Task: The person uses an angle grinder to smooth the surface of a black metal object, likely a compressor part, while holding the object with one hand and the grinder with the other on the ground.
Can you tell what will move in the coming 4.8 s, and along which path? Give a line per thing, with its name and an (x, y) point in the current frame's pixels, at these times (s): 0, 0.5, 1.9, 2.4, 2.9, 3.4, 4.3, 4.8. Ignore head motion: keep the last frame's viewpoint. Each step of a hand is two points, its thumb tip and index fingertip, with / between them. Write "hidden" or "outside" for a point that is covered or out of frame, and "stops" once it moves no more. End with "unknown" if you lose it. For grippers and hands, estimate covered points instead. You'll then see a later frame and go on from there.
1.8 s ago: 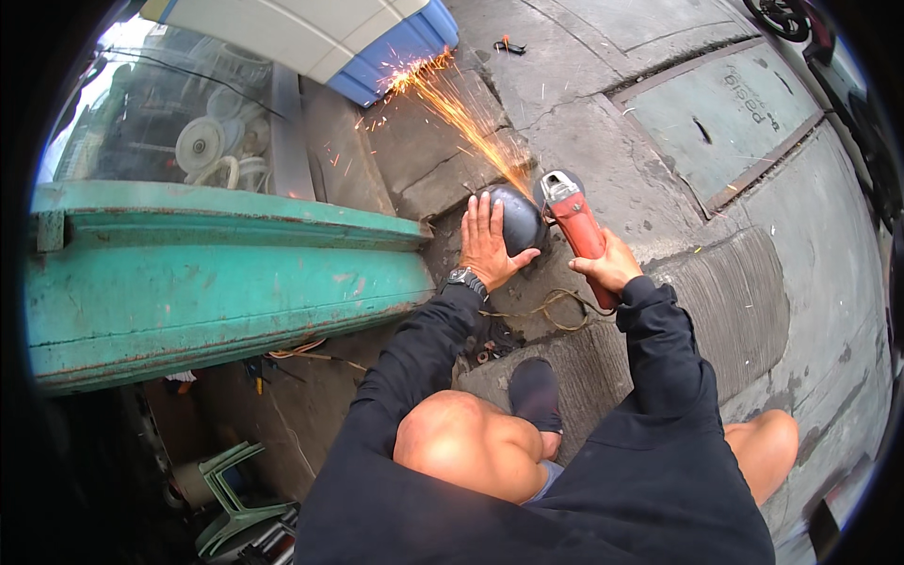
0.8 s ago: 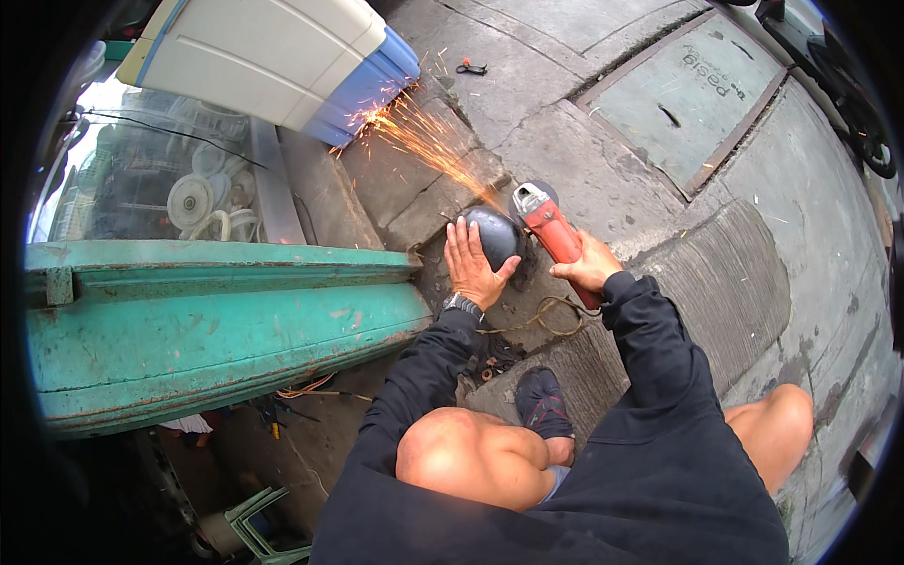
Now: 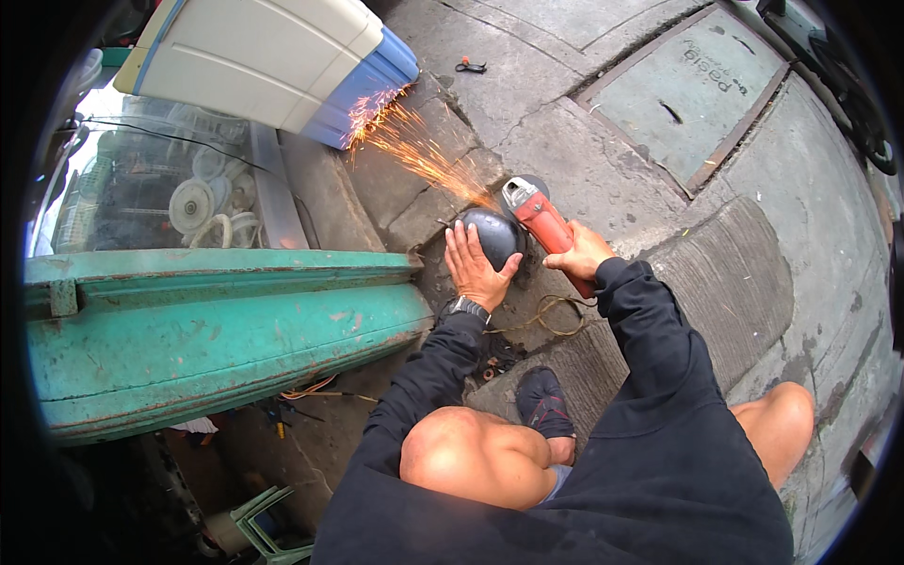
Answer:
red angle grinder: (547, 226) (559, 244) (560, 239) (539, 218) (559, 237) (546, 223) (561, 239) (538, 218)
right hand: (547, 263)/(568, 235) (560, 282)/(582, 248) (562, 278)/(583, 251) (543, 257)/(562, 228) (560, 278)/(581, 249) (549, 263)/(568, 235) (563, 279)/(583, 249) (543, 256)/(560, 224)

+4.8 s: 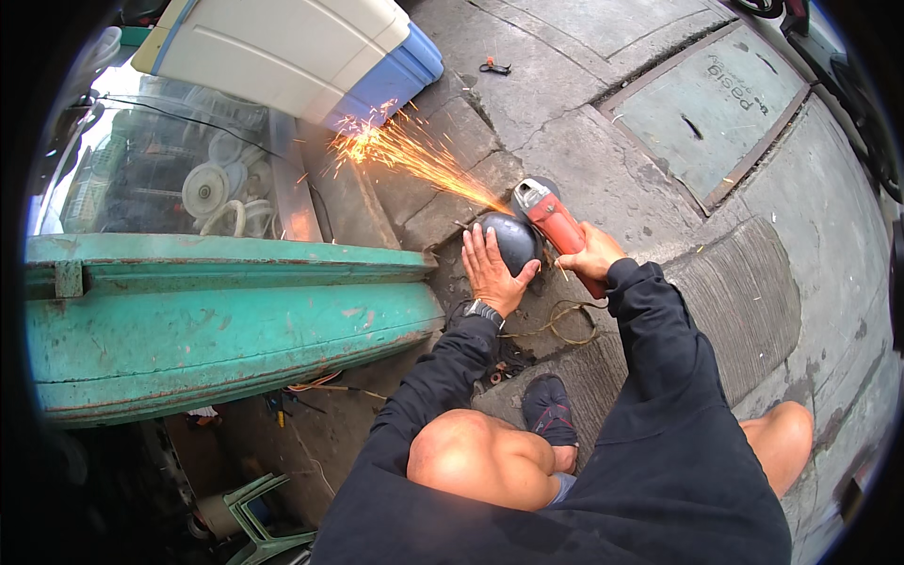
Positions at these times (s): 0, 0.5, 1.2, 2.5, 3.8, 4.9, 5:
red angle grinder: (557, 226) (574, 243) (560, 229) (559, 228) (570, 242) (566, 235) (562, 231)
right hand: (559, 264)/(578, 234) (574, 281)/(594, 251) (561, 267)/(580, 237) (563, 266)/(580, 237) (570, 281)/(591, 250) (567, 273)/(587, 244) (563, 269)/(582, 239)

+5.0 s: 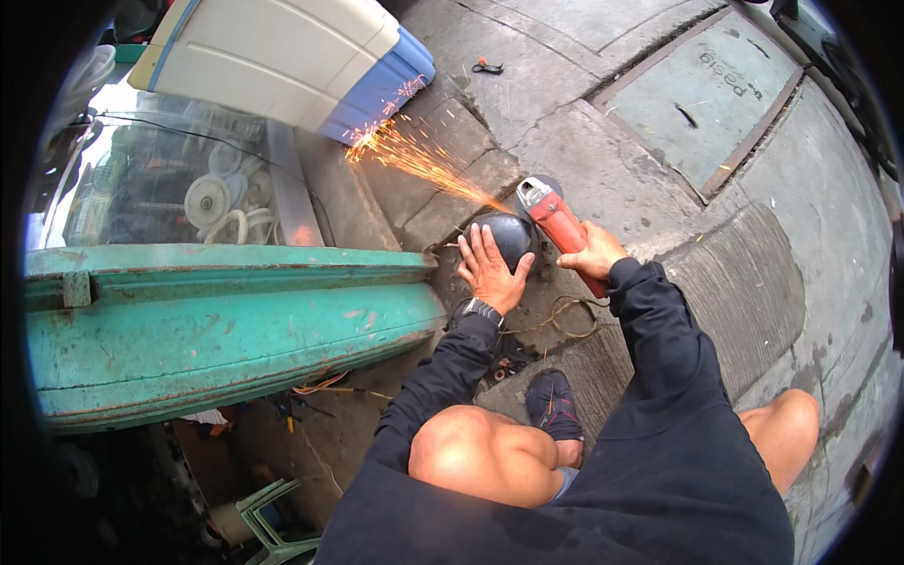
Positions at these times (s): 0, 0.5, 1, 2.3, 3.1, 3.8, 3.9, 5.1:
red angle grinder: (558, 225) (567, 233) (574, 245) (573, 242) (566, 231) (563, 227) stops
right hand: (560, 262)/(579, 232) (567, 270)/(587, 241) (571, 283)/(594, 253) (573, 282)/(595, 252) (566, 268)/(586, 237) (564, 264)/(583, 235) stops

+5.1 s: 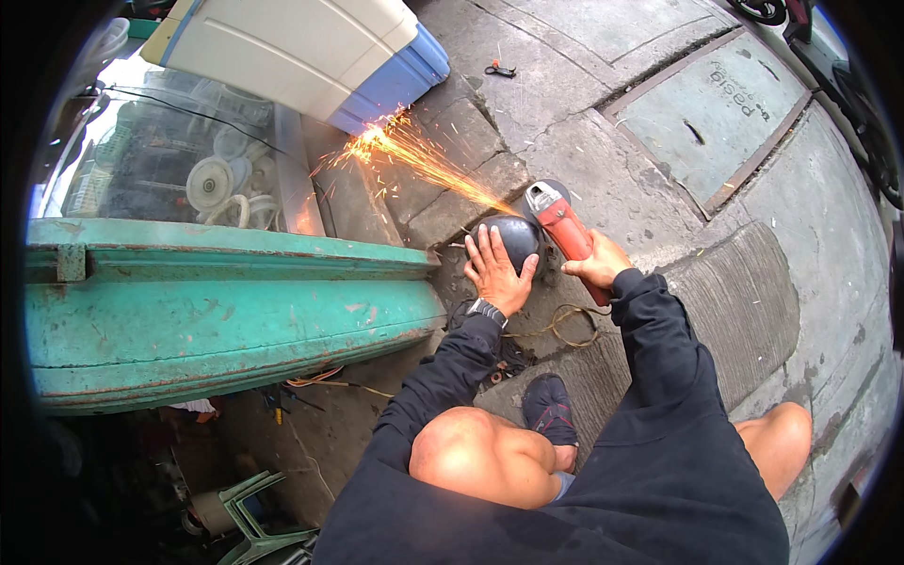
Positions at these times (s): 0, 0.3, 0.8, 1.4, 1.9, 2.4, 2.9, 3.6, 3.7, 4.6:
right hand: (565, 269)/(585, 242) (566, 268)/(584, 239) (579, 282)/(599, 254) (565, 265)/(583, 237) (574, 281)/(595, 254) (567, 271)/(587, 244) (570, 279)/(590, 249) (564, 266)/(582, 237) (565, 270)/(584, 242) (560, 258)/(576, 229)

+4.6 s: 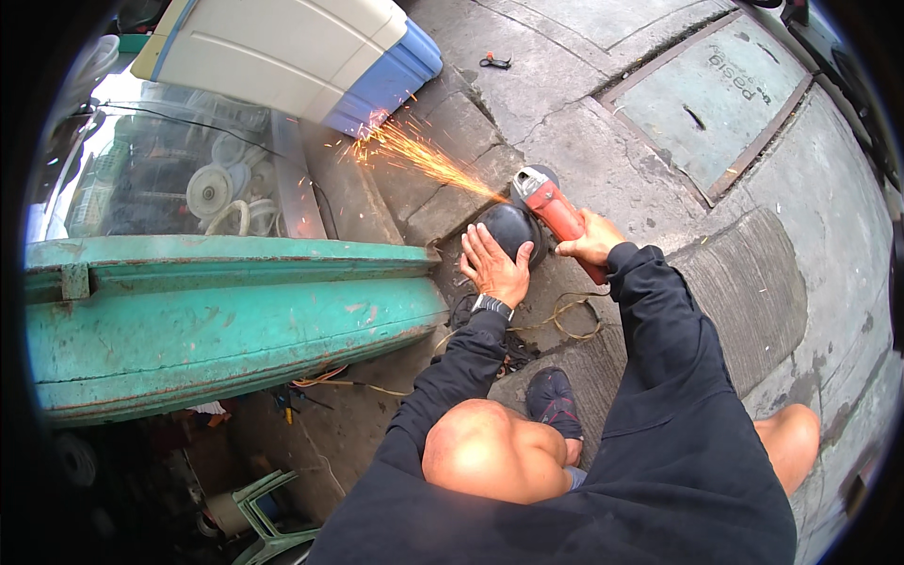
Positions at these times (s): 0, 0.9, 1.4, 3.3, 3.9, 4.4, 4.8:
red angle grinder: (555, 213) (562, 218) (572, 235) (565, 222) (565, 224) (582, 224) (580, 223)
left hand: (529, 243)/(477, 224) (526, 247)/(478, 223) (531, 253)/(483, 228) (525, 248)/(477, 222) (525, 247)/(476, 223) (528, 256)/(487, 229) (613, 290)/(604, 273)
right hand: (559, 251)/(575, 221) (565, 254)/(583, 225) (575, 270)/(596, 241) (567, 259)/(583, 232) (567, 261)/(584, 232) (577, 260)/(593, 233) (573, 265)/(592, 235)

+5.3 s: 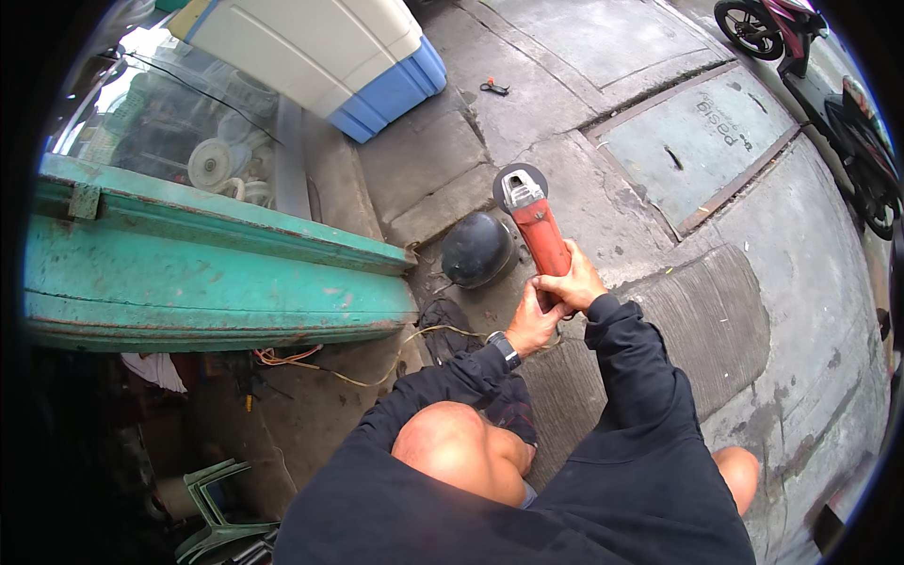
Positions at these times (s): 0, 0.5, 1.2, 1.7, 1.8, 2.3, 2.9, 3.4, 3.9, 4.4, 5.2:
red angle grinder: (538, 230) (545, 235) (543, 243) (539, 240) (541, 240) (542, 241) (541, 241) (537, 240) (544, 245) stops
left hand: (571, 300)/(557, 282) (574, 310)/(558, 298) (498, 260)/(459, 221) (495, 258)/(457, 223) stops

